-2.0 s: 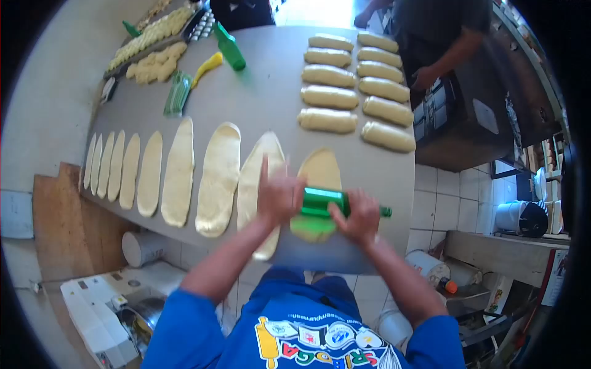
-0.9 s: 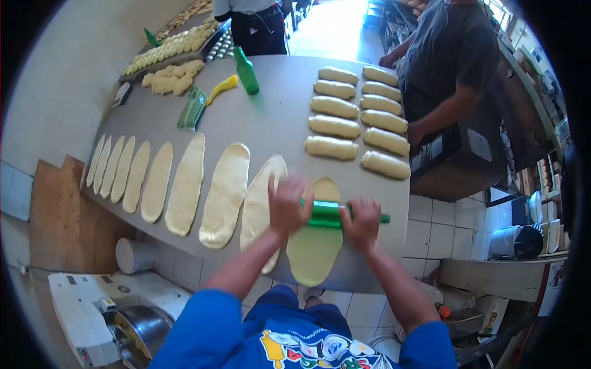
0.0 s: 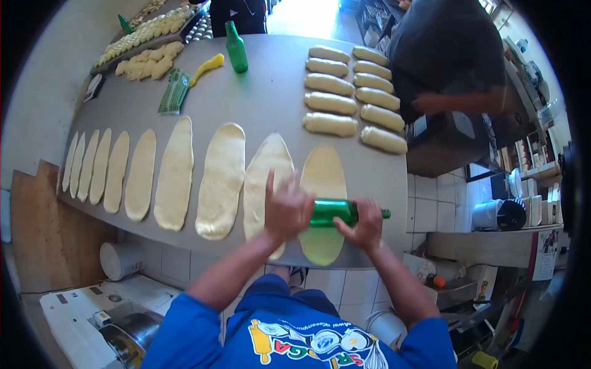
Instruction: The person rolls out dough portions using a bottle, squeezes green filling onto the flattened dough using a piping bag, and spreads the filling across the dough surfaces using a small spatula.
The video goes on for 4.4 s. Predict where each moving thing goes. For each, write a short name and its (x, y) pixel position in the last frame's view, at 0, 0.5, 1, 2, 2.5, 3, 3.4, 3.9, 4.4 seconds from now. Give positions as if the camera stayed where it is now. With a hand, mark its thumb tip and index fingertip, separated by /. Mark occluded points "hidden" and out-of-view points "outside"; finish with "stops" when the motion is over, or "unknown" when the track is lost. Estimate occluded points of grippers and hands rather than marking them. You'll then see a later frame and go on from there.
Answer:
green glass bottle: (332, 213) (322, 287) (239, 262) hidden hidden (145, 210) (178, 283) outside (380, 357)
dough portion: hidden (137, 71) (137, 71) (137, 71) (110, 74) (74, 81) (101, 156) (333, 246) (379, 245)
left hand: (315, 208)/(307, 186) (289, 293)/(289, 268) (150, 247)/(145, 230) unknown
right hand: (338, 219)/(354, 206) (324, 296)/(343, 277) (231, 285)/(247, 267) unknown

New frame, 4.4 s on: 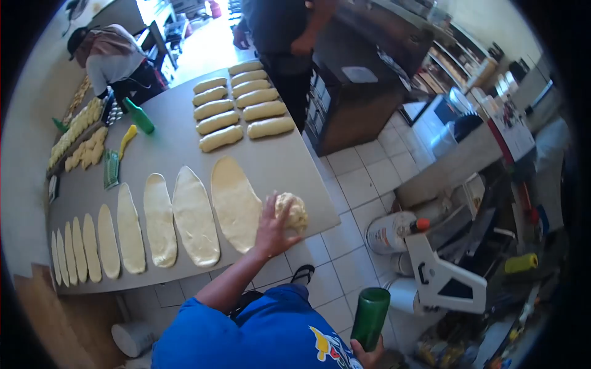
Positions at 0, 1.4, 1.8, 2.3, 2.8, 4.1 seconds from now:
green glass bottle: (369, 323) (328, 198) (285, 156) (273, 131) (292, 177) (288, 169)
dough portion: (290, 213) (291, 176) (281, 172) (276, 163) (280, 168) (276, 165)
left hand: (292, 225)/(288, 201) (299, 211)/(280, 187) (270, 137)/(252, 126) (256, 114)/(239, 99) (275, 161)/(261, 152) (281, 183)/(265, 166)
right hand: (353, 339)/(370, 329) (342, 215)/(339, 187) (288, 155)/(295, 145) (271, 124)/(287, 125) (299, 184)/(306, 167) (293, 175)/(294, 157)

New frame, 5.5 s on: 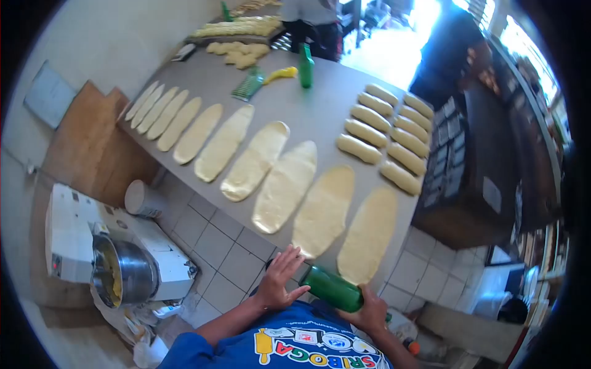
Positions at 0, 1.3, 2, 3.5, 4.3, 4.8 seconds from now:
green glass bottle: (336, 291) (170, 126) (177, 68) stops
left hand: (307, 286)/(306, 258) (142, 171)/(144, 164) (128, 132)/(130, 123) (133, 133)/(133, 121) (131, 129)/(131, 118) (138, 141)/(139, 128)
right hand: (340, 310)/(358, 291) (165, 135)/(176, 125) (176, 69)/(178, 62) (140, 140)/(141, 139) stops

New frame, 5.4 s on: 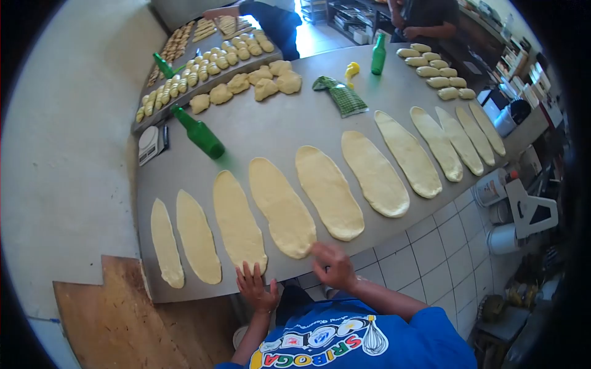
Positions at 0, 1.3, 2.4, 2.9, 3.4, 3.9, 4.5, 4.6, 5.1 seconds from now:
left hand: (275, 280)/(259, 264) (272, 284)/(259, 267) (273, 278)/(259, 262) (275, 281)/(257, 264) (229, 231)/(213, 216) (196, 163)/(183, 160) stops
right hand: (315, 266)/(313, 242) (419, 207)/(426, 199) (469, 162)/(477, 162) (468, 150)/(477, 142) (297, 150)/(298, 137) (254, 133)/(255, 119) (256, 103)/(255, 89) (252, 107)/(251, 94) (253, 108)/(252, 97)

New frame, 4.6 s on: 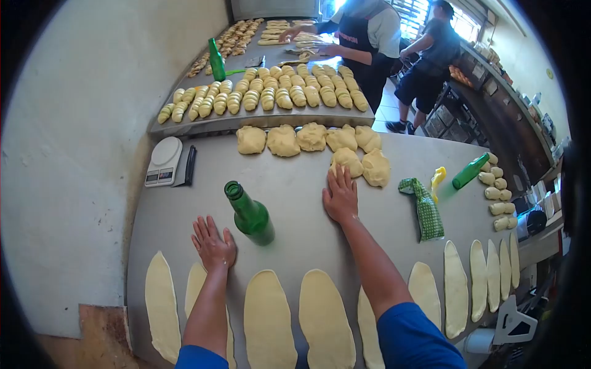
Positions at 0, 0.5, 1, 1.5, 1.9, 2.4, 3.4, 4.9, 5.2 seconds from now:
green dotted piping bag: (426, 211) (426, 211) (426, 211) (426, 211) (426, 211) (426, 211) (419, 212) (271, 362) (199, 330)
right hand: (327, 190)/(332, 170) (328, 191)/(333, 175) (367, 148)/(372, 145) (336, 150)/(339, 147) (310, 154)/(311, 142) (278, 166)/(276, 151) (417, 229)/(435, 218) outside (201, 338)/(194, 325)

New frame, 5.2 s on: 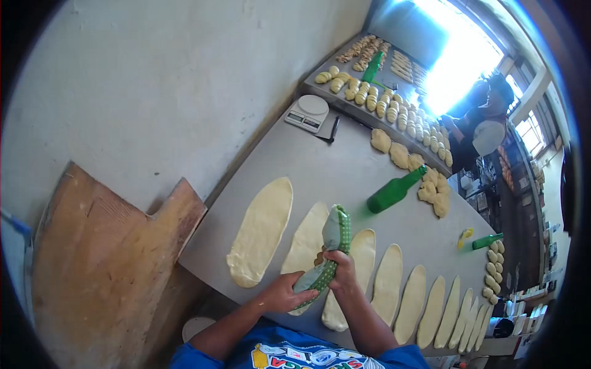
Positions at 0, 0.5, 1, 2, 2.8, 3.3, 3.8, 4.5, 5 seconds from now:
green dotted piping bag: (331, 251) (309, 218) (305, 212) (337, 242) (371, 271) (379, 278) (391, 286) (418, 304) (420, 304)
left hand: (315, 294)/(310, 284) (308, 243)/(313, 248) (305, 226)/(312, 233) (334, 260)/(339, 265) (363, 286)/(364, 291) (372, 285)/(374, 291) (385, 294)/(385, 300) (412, 313)/(409, 317) (419, 314)/(417, 316)
right hand: (332, 257)/(321, 247) (297, 201)/(300, 181) (295, 195)/(295, 178) (334, 224)/(336, 211) (377, 253)/(381, 244) (386, 260)/(388, 257) (400, 267)/(401, 264) (427, 285)/(429, 284) (425, 284)/(426, 284)

